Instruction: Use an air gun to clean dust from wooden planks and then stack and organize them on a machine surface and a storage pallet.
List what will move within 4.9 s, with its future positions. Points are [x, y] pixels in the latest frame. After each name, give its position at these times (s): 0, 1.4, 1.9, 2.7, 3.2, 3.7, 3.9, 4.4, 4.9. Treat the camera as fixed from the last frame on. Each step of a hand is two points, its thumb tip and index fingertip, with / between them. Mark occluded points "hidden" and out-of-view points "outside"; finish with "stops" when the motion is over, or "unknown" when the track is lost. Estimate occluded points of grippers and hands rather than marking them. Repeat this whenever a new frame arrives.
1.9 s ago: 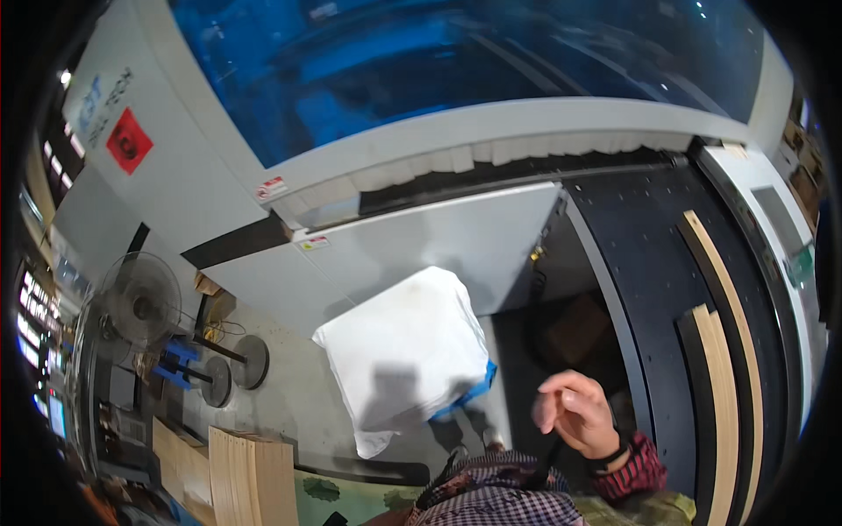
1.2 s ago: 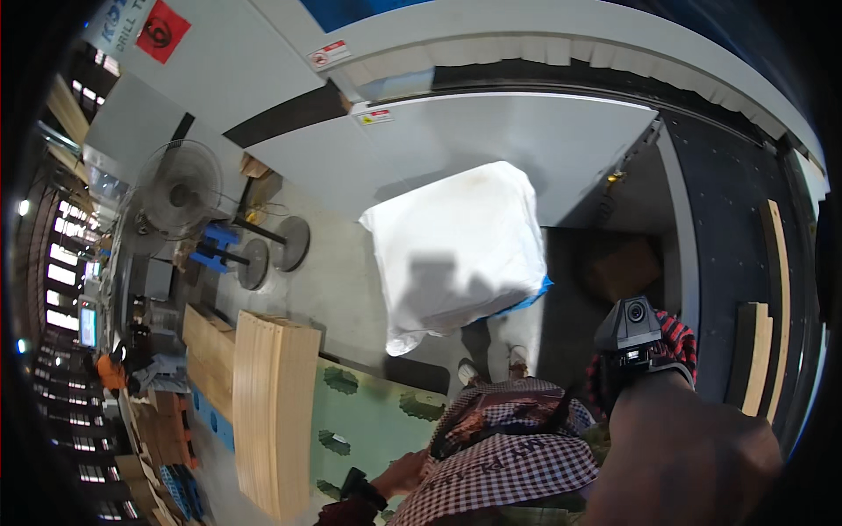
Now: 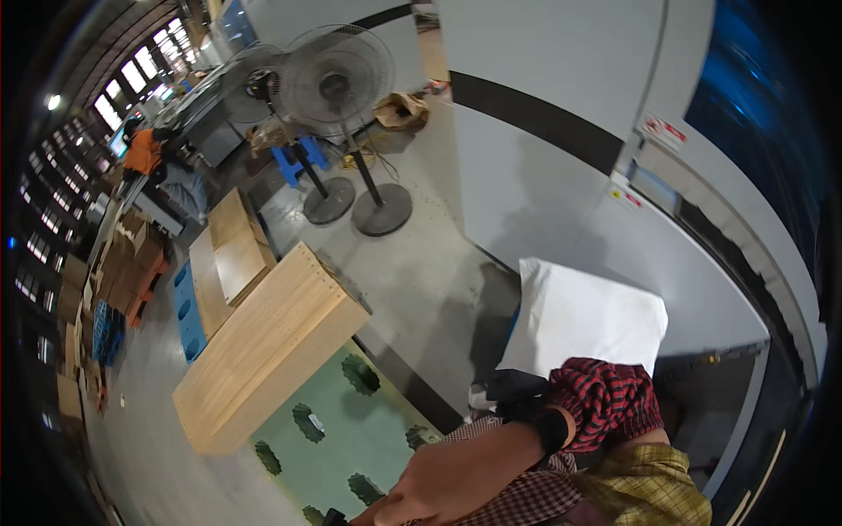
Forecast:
left hand: [410, 511]/[409, 487] [337, 331]/[344, 331] [332, 298]/[340, 274] [307, 244]/[311, 252] [303, 241]/[311, 249] [312, 239]/[319, 241] [309, 229]/[320, 237] [324, 206]/[333, 214] [456, 226]/[470, 220]
right hand: outside/[408, 512] [451, 68]/[443, 72] [427, 56]/[423, 54] [470, 62]/[466, 58] [471, 62]/[469, 59] [475, 64]/[475, 62] [473, 68]/[471, 65] [421, 158]/[422, 155] [473, 324]/[481, 324]

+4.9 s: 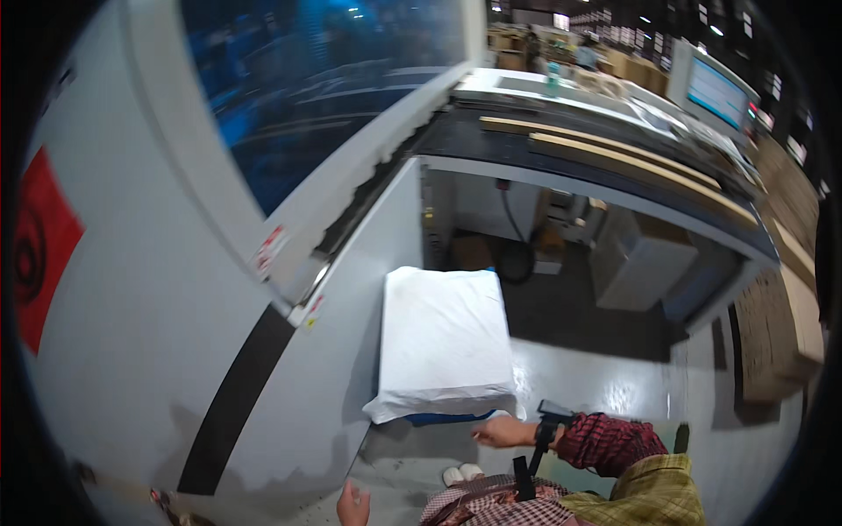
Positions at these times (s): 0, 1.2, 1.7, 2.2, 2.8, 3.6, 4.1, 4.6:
left hand: [371, 492]/[357, 480] [596, 291]/[594, 288] [526, 195]/[525, 193] [531, 162]/[526, 160] [384, 248]/[372, 250] [593, 156]/[588, 154] stops
right hand: [479, 443]/[474, 436] [620, 399]/[617, 401] [635, 295]/[631, 297] [635, 209]/[631, 212] [640, 173]/[636, 175] [660, 165]/[658, 162] [651, 170]/[653, 174] [652, 169]/[653, 174]

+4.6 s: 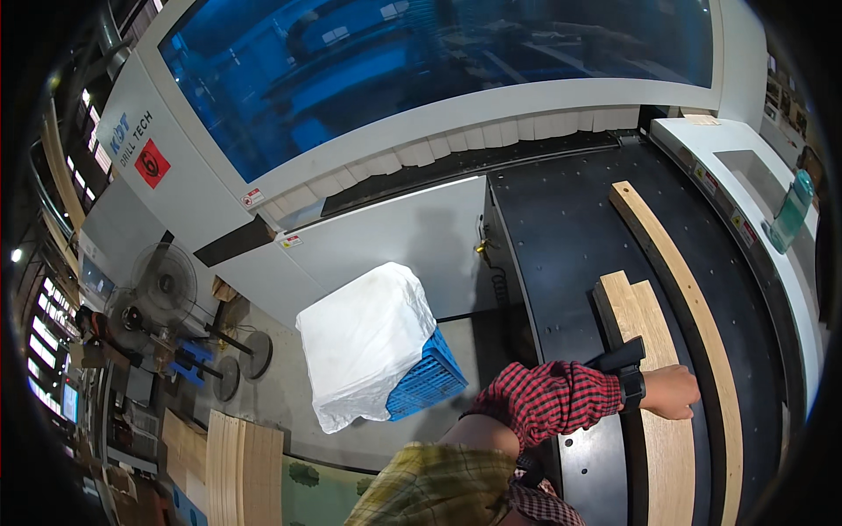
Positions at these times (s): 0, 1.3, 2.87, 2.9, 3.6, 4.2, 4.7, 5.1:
right hand: outside outside [696, 520]/[732, 498] [697, 519]/[732, 498] [704, 508]/[731, 494] [726, 501]/[732, 496] [747, 452]/[759, 446] [752, 416]/[764, 412]

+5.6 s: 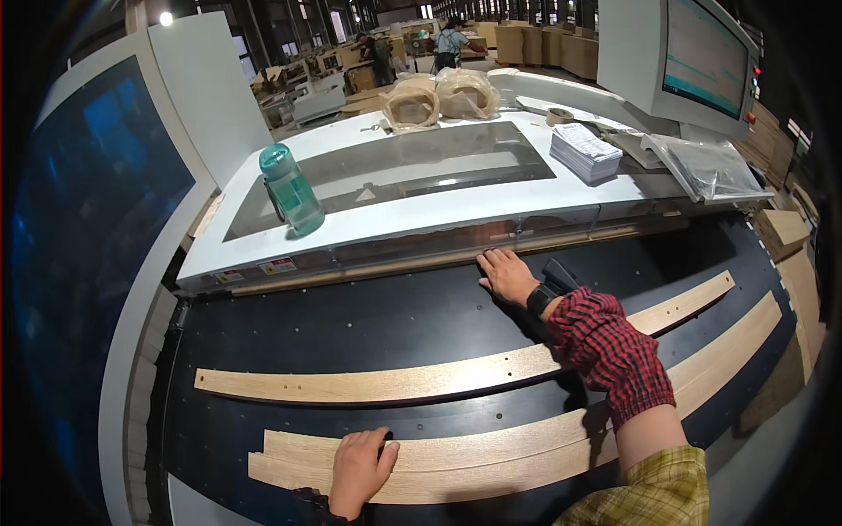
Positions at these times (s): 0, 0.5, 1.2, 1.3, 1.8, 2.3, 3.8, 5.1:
drilled wooden plank: [493, 255] [467, 299] [462, 358] [459, 365] [470, 359] [425, 373] stops
plain wooden plank: [539, 469] [539, 469] [539, 469] [539, 469] [539, 469] [488, 479] [400, 283] [375, 268]
left hand: [396, 445]/[386, 432] [397, 439]/[388, 427] [365, 424]/[351, 396] [358, 416]/[340, 379] [339, 415]/[324, 374] [374, 505]/[371, 475] [356, 321]/[346, 294] [310, 295]/[295, 281]
right hand: [483, 281]/[484, 258] [511, 310]/[512, 283] [570, 370]/[560, 334] [566, 370]/[556, 334] [585, 447]/[577, 403] [665, 427]/[662, 400] [535, 270]/[538, 262] [475, 281]/[479, 256]

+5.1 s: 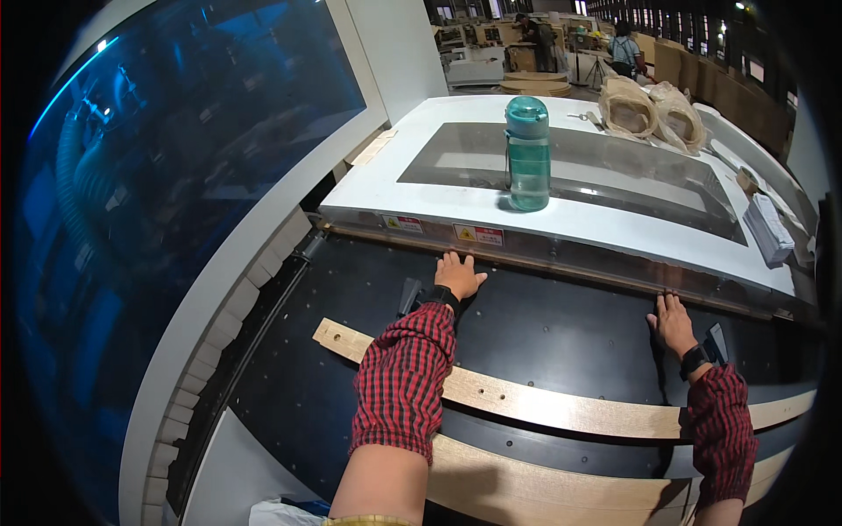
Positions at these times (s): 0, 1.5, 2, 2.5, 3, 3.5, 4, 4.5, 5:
plain wooden plank: [566, 272] [608, 280] [579, 270] [565, 268] [562, 269] [562, 268] [543, 259] stops
brass air gun with coiled hose: [284, 466] [284, 466] [284, 466] [284, 466] [284, 466] [284, 466] [284, 466] [279, 459] [300, 442]
left hand: [484, 276]/[467, 254] [355, 489]/[341, 468] [369, 478]/[354, 458] [367, 480]/[351, 459] [367, 479]/[352, 459] [364, 478]/[348, 459] [363, 475]/[350, 456] [301, 464]/[291, 454] [284, 424]/[277, 420]
right hand: [649, 320]/[661, 297] [620, 314]/[633, 292] [627, 304]/[645, 289] [620, 305]/[637, 287] [620, 305]/[637, 286] [616, 302]/[634, 285] [609, 420]/[606, 388] outside outside

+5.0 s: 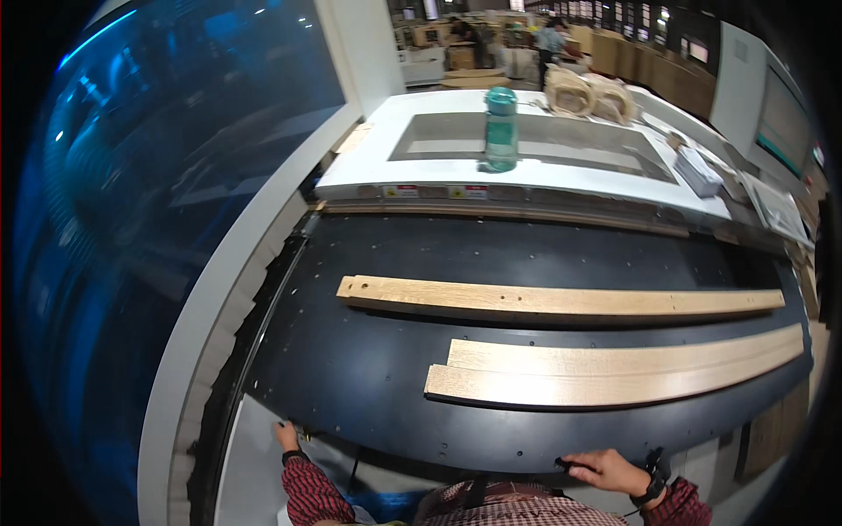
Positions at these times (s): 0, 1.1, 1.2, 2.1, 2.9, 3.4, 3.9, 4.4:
brass air gun with coiled hose: [307, 435] [555, 465] [569, 458] [572, 436] [582, 428] [573, 435] [553, 432] [619, 406]
left hand: [287, 420]/[278, 419] [540, 377]/[548, 401] [565, 372]/[575, 393] [460, 312]/[454, 283] [445, 316]/[442, 282] [342, 280]/[331, 274] [337, 282]/[339, 280] [351, 262]/[338, 249]
right hand: [571, 473]/[565, 460] [534, 477]/[516, 455] [549, 474]/[529, 467] [588, 461]/[594, 434] [596, 450]/[598, 434] [591, 454]/[597, 448] [571, 450]/[577, 435] [627, 428]/[635, 416]

